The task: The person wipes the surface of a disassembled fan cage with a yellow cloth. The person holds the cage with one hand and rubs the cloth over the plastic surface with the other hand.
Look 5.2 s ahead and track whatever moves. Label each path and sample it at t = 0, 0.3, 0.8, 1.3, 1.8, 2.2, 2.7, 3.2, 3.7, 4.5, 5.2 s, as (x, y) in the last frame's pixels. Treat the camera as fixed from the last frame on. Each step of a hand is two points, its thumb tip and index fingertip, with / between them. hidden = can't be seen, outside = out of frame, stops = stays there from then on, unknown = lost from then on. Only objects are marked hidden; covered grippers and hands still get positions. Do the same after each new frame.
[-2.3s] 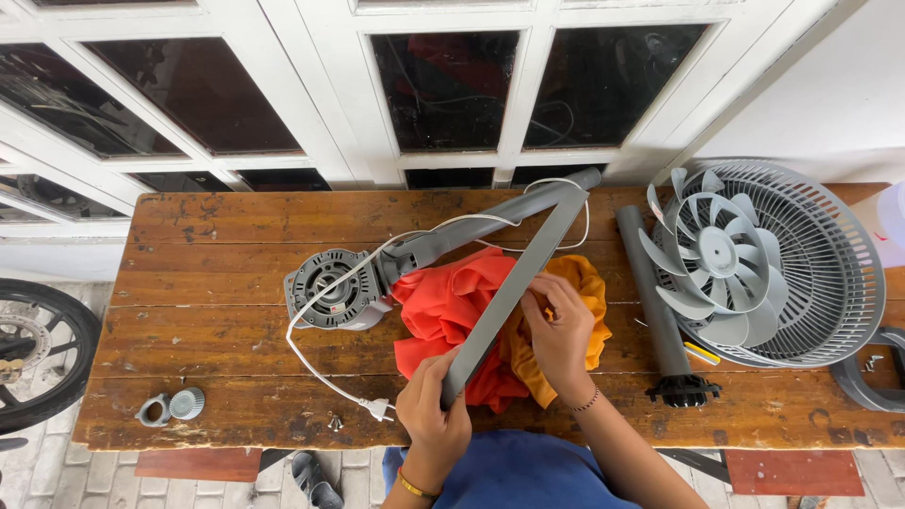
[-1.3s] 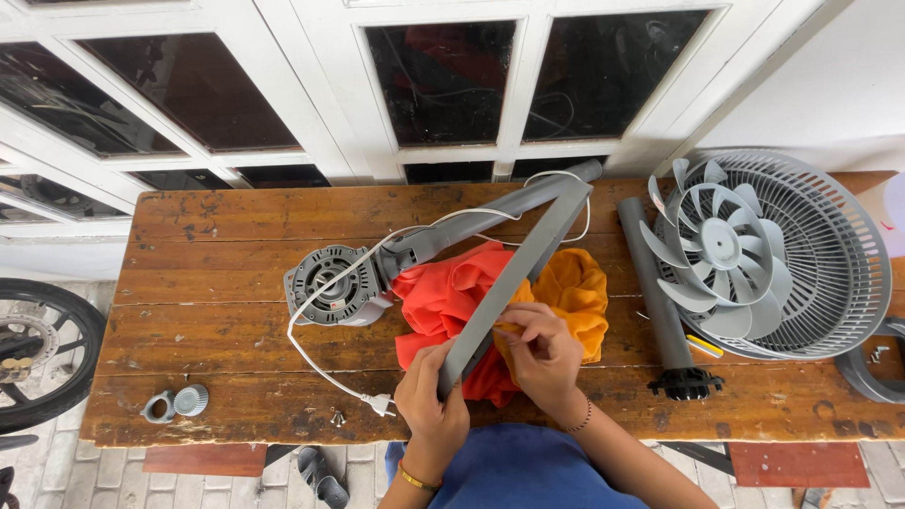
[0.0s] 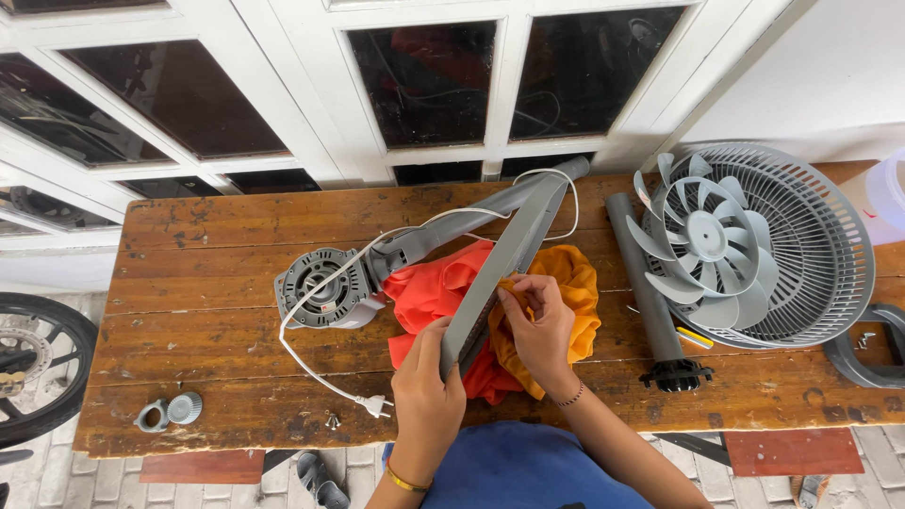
left hand: (451, 360)/(447, 321) (458, 363)/(458, 331) (454, 364)/(453, 322) (450, 357)/(450, 319) (441, 345)/(438, 319) (443, 346)/(437, 317) (453, 356)/(451, 320) (452, 358)/(451, 318) (452, 365)/(453, 337) (457, 365)/(460, 337) (444, 363)/(444, 339)
right hand: (504, 294)/(518, 287) (509, 288)/(522, 286) (505, 281)/(513, 283) (507, 283)/(510, 279) (505, 282)/(510, 272) (504, 290)/(506, 280) (500, 281)/(507, 276) (496, 299)/(491, 295) (520, 280)/(520, 273) (517, 287)/(513, 290) (505, 276)/(509, 273)

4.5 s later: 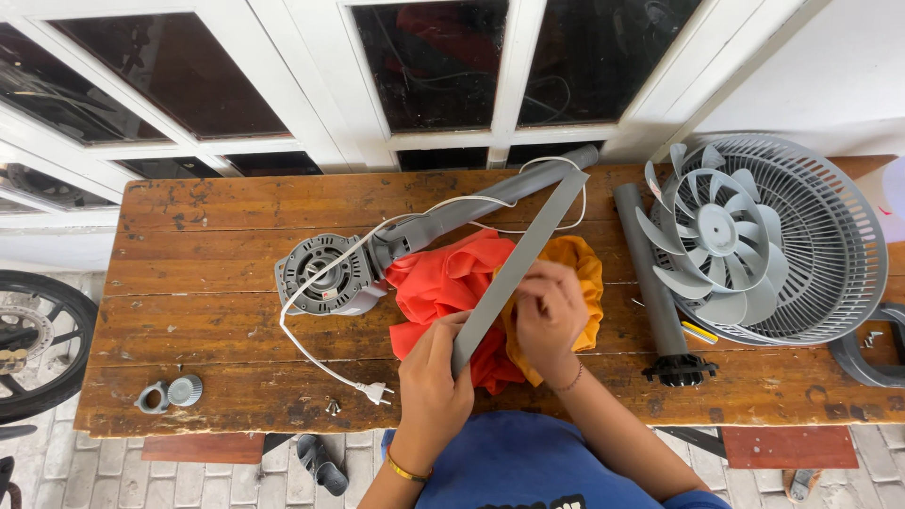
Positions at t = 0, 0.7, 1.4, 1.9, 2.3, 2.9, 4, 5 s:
gray round front fan grille: (519, 269) (503, 265) (503, 270) (496, 270) (501, 274) (502, 277) (504, 274) (484, 276)
left hand: (460, 355)/(465, 327) (448, 353)/(448, 328) (449, 355)/(448, 331) (446, 347)/(443, 326) (441, 353)/(441, 327) (442, 359)/(443, 335) (443, 362)/(445, 339) (435, 307)/(422, 290)
right hand: (524, 277)/(520, 280) (511, 266)/(515, 262) (512, 268)/(515, 262) (505, 271)/(507, 265) (529, 267)/(526, 258) (522, 266)/(526, 260) (517, 280)/(511, 289) (500, 269)/(501, 265)

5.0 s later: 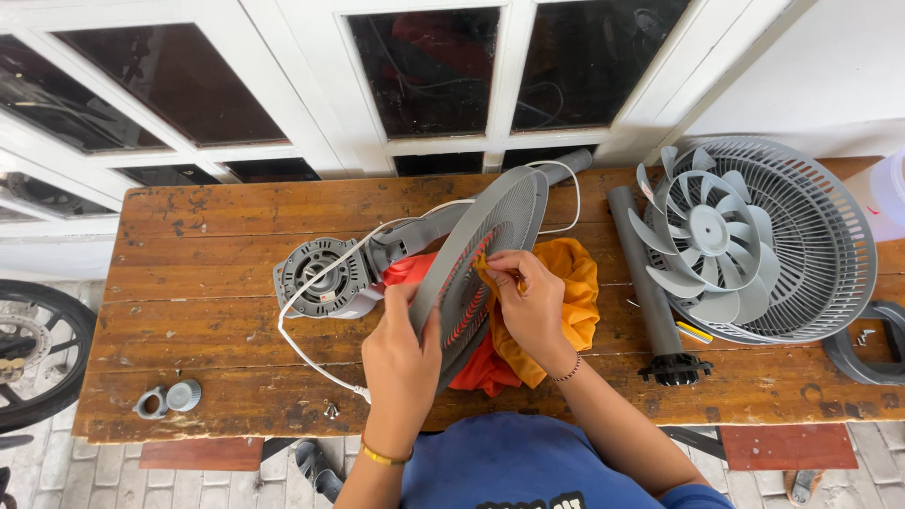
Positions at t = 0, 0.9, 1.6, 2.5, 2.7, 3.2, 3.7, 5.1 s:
gray round front fan grille: (479, 273) (503, 257) (508, 260) (507, 258) (504, 262) (509, 260) (494, 263) (503, 259)
left hand: (432, 304)/(418, 287) (433, 324)/(430, 297) (439, 334)/(438, 307) (440, 338)/(438, 310) (440, 337)/(435, 310) (440, 339)/(439, 310) (423, 327)/(417, 305) (433, 341)/(430, 314)
right hand: (496, 267)/(496, 263) (507, 267)/(514, 264) (508, 273)/(511, 261) (500, 270)/(506, 264) (511, 260)/(514, 253) (501, 280)/(505, 274) (524, 256)/(528, 250) (507, 260)/(513, 256)

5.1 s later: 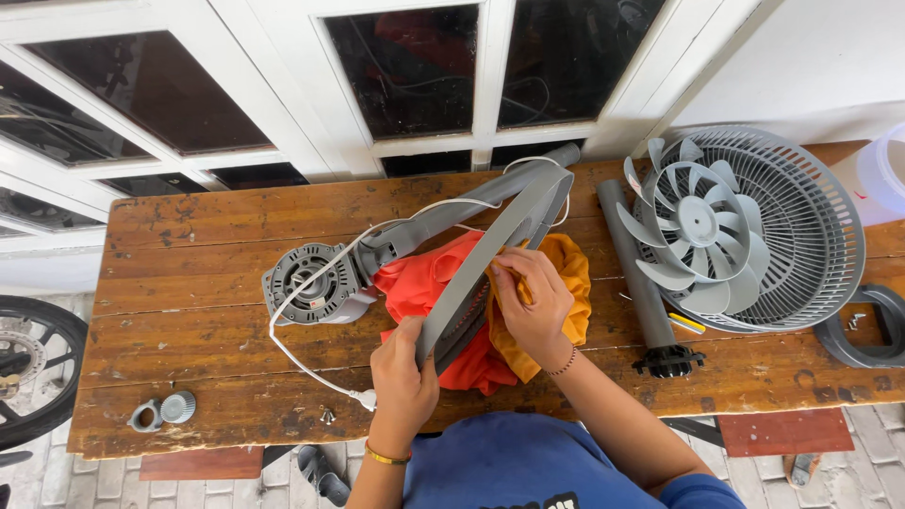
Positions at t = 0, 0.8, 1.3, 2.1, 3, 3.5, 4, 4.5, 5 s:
gray round front fan grille: (495, 264) (489, 276) (493, 277) (496, 274) (505, 262) (490, 274) (424, 262) (483, 291) (506, 272)
yellow cloth: (540, 305) (547, 322) (544, 324) (527, 325) (512, 303) (528, 308) (528, 312) (540, 318) (540, 318)
left hand: (427, 348)/(423, 322) (424, 344)/(416, 325) (431, 354)/(424, 329) (435, 352)/(427, 324) (435, 352)/(432, 325) (424, 351)/(415, 325) (321, 397)/(302, 393) (364, 411)/(340, 401) (460, 368)/(452, 336)
right hand: (499, 266)/(505, 261) (503, 263)/(509, 254) (508, 259)/(512, 254) (520, 247)/(524, 240) (505, 288)/(499, 286) (505, 274)/(504, 270) (557, 309)/(561, 300) (558, 307)/(561, 298) (544, 327)/(556, 292)

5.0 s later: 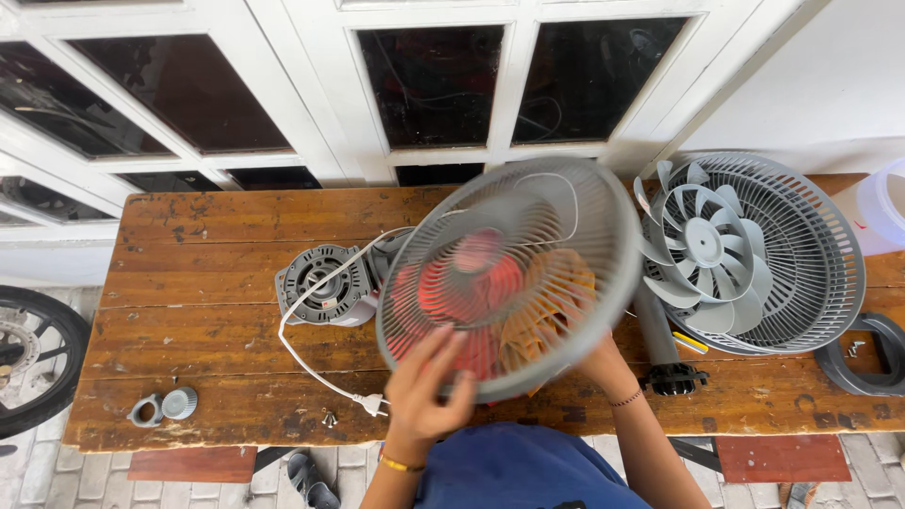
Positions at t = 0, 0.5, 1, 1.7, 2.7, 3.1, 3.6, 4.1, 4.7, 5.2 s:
gray round front fan grille: (506, 277) (510, 307) (543, 314) (454, 246) (472, 252) (486, 256) (468, 241) (476, 237) (488, 243) (478, 242)
yellow cloth: (546, 317) (546, 317) (546, 317) (549, 319) (507, 307) (513, 311) (535, 313) (517, 309) (524, 304) (526, 300)
left hand: (462, 371)/(456, 339) (458, 351)/(414, 312) (449, 330)/(456, 311) (433, 353)/(392, 301) (449, 369)/(444, 326) (449, 363)/(444, 313) (450, 347)/(442, 310) (459, 339)/(449, 303) (475, 341)/(468, 310) (465, 346)/(456, 314)
right hand: (542, 332)/(554, 297) (562, 338)/(565, 318) (611, 355)/(602, 329) (542, 319)/(563, 254) (496, 317)/(490, 293) (518, 319)/(533, 281) (549, 328)/(574, 283) (511, 318)/(507, 275) (496, 312)/(499, 291) (483, 327)/(481, 304)

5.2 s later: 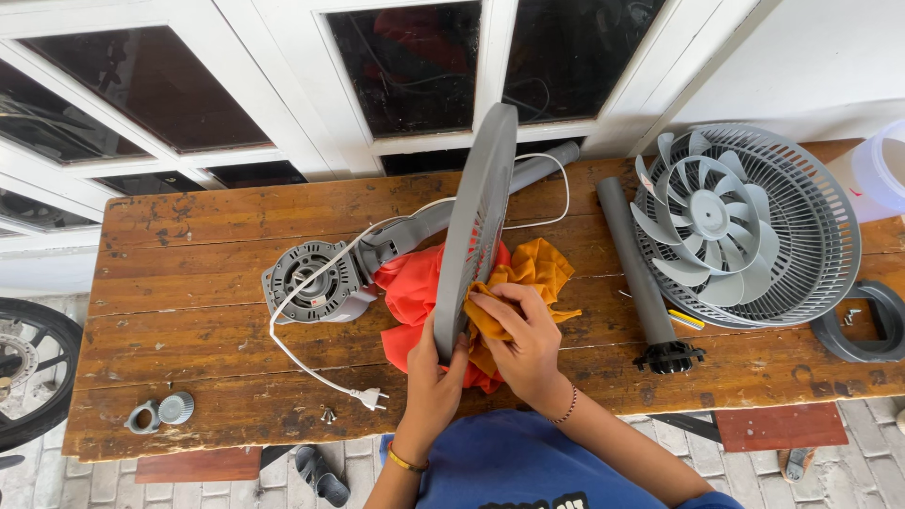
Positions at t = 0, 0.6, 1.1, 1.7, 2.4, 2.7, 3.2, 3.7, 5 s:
gray round front fan grille: (475, 232) (476, 230) (470, 239) (462, 247) (464, 251) (466, 257) (460, 253) (470, 264) (456, 270)
left hand: (465, 338)/(454, 306) (461, 342)/(445, 301) (461, 329)/(434, 278) (426, 318)/(422, 283) (424, 297)/(435, 280) (435, 309)/(443, 283) (435, 314)/(438, 286) (464, 333)/(445, 295) (427, 298)/(416, 270)
right hand: (481, 319)/(479, 295) (470, 331)/(468, 315) (486, 302)/(487, 286) (488, 306)/(476, 286) (472, 322)/(464, 310) (481, 306)/(477, 289) (458, 314)/(464, 308) (493, 282)/(488, 267) (453, 289)/(464, 269)

